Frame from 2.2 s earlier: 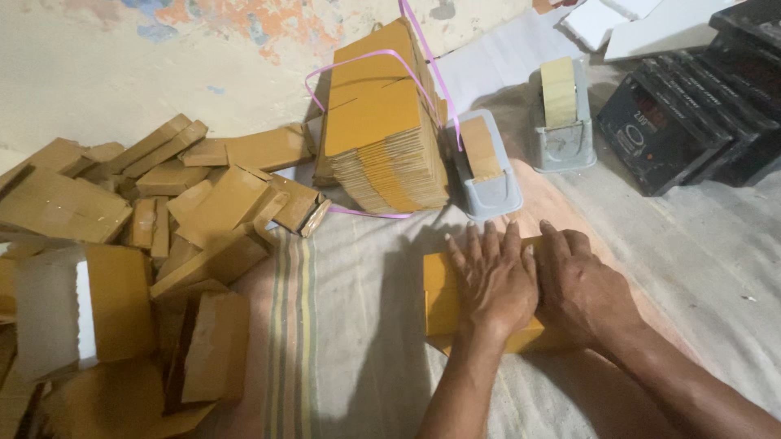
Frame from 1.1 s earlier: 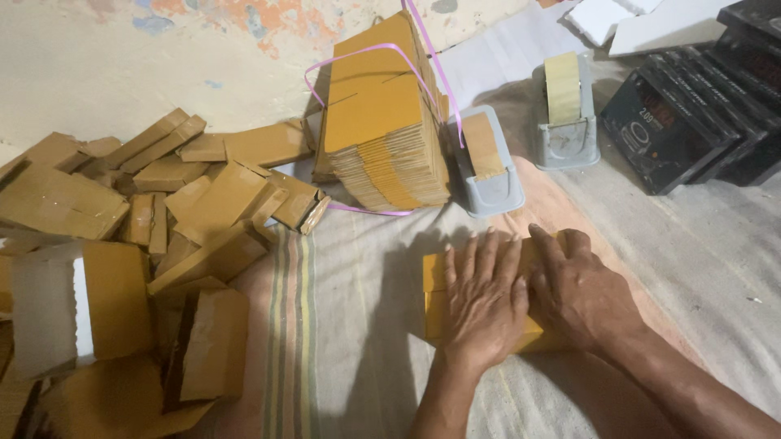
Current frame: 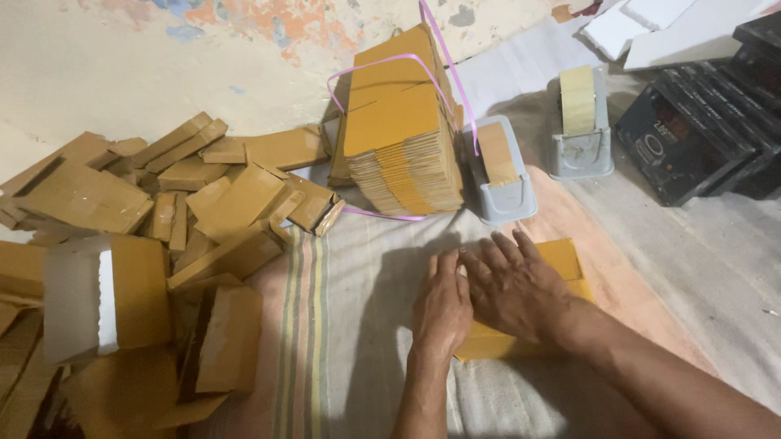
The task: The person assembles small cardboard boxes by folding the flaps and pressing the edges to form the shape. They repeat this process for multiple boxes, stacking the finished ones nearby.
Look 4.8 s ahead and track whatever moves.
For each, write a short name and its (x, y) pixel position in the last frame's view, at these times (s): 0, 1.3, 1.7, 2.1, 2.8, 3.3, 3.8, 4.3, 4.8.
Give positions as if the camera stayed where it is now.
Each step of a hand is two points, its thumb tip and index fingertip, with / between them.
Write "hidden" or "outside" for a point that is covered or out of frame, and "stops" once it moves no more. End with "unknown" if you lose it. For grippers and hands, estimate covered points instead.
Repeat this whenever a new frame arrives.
small brown cardboard box: (515, 302) (490, 267) (494, 304) (506, 293) (515, 292) (522, 328) (505, 289) (501, 289) (496, 291)
left hand: (460, 272)/(455, 252) (467, 264)/(457, 251) (475, 282)/(459, 265) (515, 293)/(502, 254) (462, 304)/(454, 259) (439, 298)/(428, 286) (417, 265)/(452, 261) (450, 265)/(435, 267) (449, 268)/(439, 253)
right hand: (474, 305)/(468, 262) (517, 275)/(512, 242) (503, 307)/(500, 252) (519, 298)/(516, 245) (561, 307)/(549, 251) (574, 245)/(565, 252) (557, 234)/(529, 233) (526, 262)/(521, 240) (564, 270)/(541, 262)

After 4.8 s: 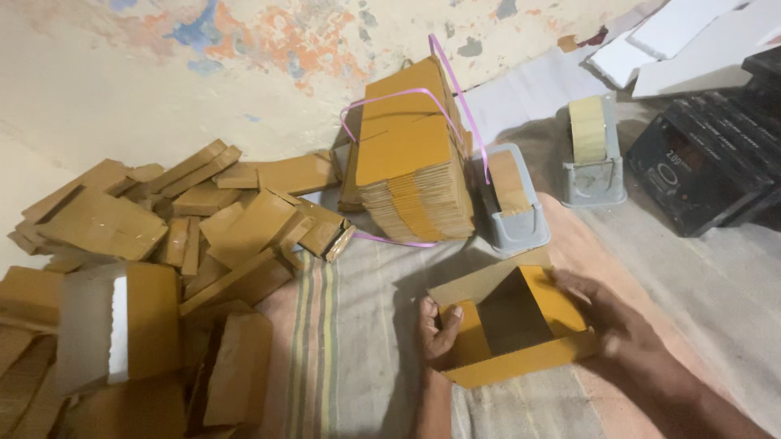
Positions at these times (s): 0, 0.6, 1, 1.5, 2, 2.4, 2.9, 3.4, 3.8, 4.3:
small brown cardboard box: (510, 322) (505, 326) (505, 325) (507, 333) (518, 328) (507, 337) (517, 349) stops
left hand: (461, 298)/(451, 281) (456, 301)/(455, 290) (476, 334)/(435, 298) (473, 343)/(460, 321) (456, 347)/(440, 317) (464, 321)/(447, 303) (495, 304)/(474, 300) (490, 301)/(465, 299) (490, 299)/(468, 302) (490, 296)/(471, 297)
right hand: (581, 302)/(555, 292) (549, 311)/(569, 266) (545, 309)/(542, 259) (536, 319)/(533, 277) (460, 349)/(452, 307) (506, 310)/(508, 274) (514, 313)/(530, 300) (523, 320)/(524, 302) (517, 313)/(522, 297) (518, 314)/(510, 297)

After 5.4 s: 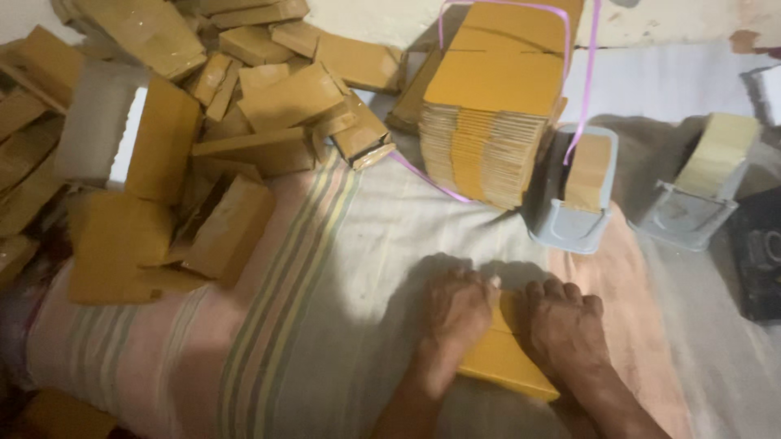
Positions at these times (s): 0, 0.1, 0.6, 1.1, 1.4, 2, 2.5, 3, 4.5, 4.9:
small brown cardboard box: (508, 344) (511, 348) (505, 345) (512, 337) (520, 335) (525, 338) (522, 341) (511, 336) (505, 332) (515, 333)
left hand: (496, 278)/(478, 277) (504, 292)/(483, 266) (500, 340)/(484, 293) (517, 390)/(472, 319) (518, 390)/(475, 322) (512, 386)/(458, 312) (504, 387)/(455, 311) (503, 338)/(473, 301) (539, 302)/(521, 286) (486, 290)/(474, 282)
right hand: (520, 310)/(533, 296) (522, 309)/(534, 295) (512, 351)/(531, 298) (521, 350)/(532, 295) (501, 314)/(504, 262) (476, 311)/(487, 267) (479, 336)/(493, 288) (533, 371)/(544, 324) (547, 353)/(558, 317) (534, 328)/(560, 290)

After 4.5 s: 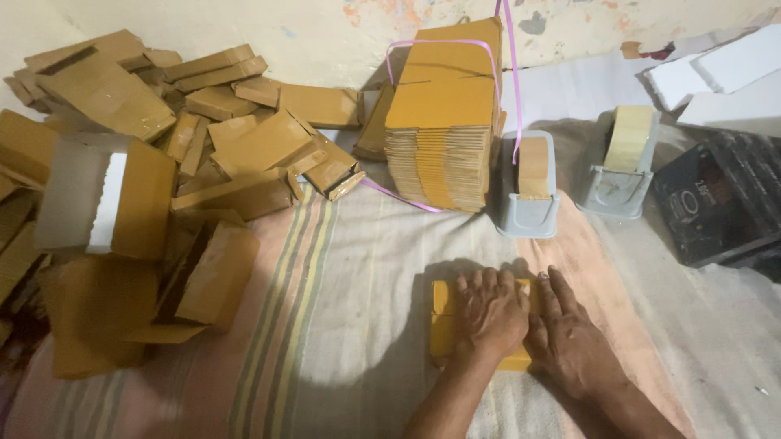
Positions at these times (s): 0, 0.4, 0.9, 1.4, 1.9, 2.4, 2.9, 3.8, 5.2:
small brown cardboard box: (494, 323) (503, 322) (501, 323) (499, 323) (497, 321) (501, 321) (497, 321) (504, 348) hidden
left hand: (517, 288)/(500, 279) (470, 287)/(458, 284) (467, 280)/(459, 283) (468, 279)/(462, 281) (495, 384)/(481, 303) (505, 373)/(488, 299) (474, 349)/(444, 294) (447, 336)/(430, 295) (411, 100)/(399, 108)
right hand: (535, 335)/(538, 300) (519, 313)/(534, 275) (506, 284)/(514, 282) (503, 303)/(518, 285) (493, 370)/(501, 278) (512, 371)/(507, 280) (509, 374)/(508, 278) (553, 344)/(558, 309) (459, 141)/(466, 126)

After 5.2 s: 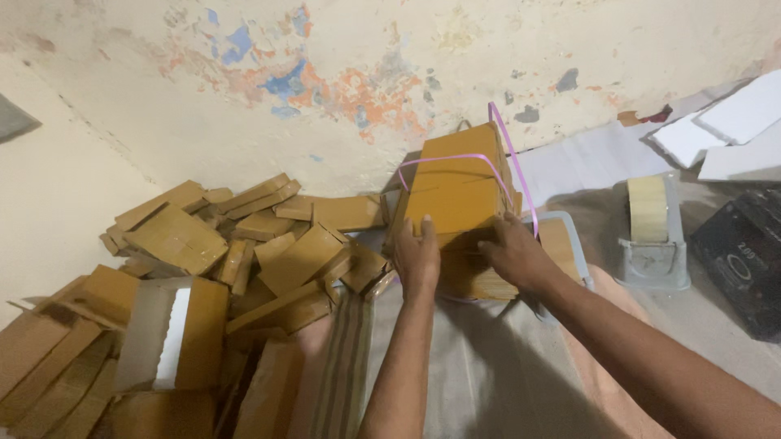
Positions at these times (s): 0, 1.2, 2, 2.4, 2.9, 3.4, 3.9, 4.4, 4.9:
small brown cardboard box: (454, 193) outside (569, 430) (581, 433) (577, 436) (578, 423) (579, 380) (571, 418) (579, 397)
left hand: (426, 210)/(418, 216) outside/(438, 415) (459, 397)/(436, 391) (486, 399)/(433, 387) outside/(515, 399) outside/(517, 417) outside outside outside
right hand: (477, 239)/(482, 222) outside (689, 419)/(681, 372) (671, 422)/(684, 370) (636, 399)/(645, 396) (592, 383)/(576, 353) (564, 286)/(566, 289) (534, 328)/(522, 326) (628, 342)/(660, 268)

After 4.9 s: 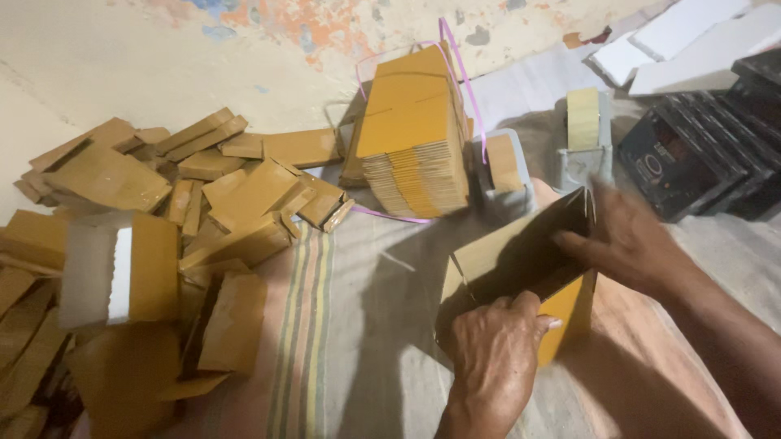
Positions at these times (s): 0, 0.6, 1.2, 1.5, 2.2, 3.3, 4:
left hand: (559, 321)/(530, 324) (417, 250)/(421, 248) (493, 327)/(472, 284) (493, 306)/(466, 292) (488, 293)/(469, 269) (497, 296)/(465, 266) (468, 276)/(455, 261)
right hand: (561, 233)/(589, 165) (566, 246)/(564, 226) (564, 248)/(551, 212) (544, 274)/(557, 219) (526, 271)/(540, 249) (520, 256)/(539, 241) (542, 239)/(553, 213)

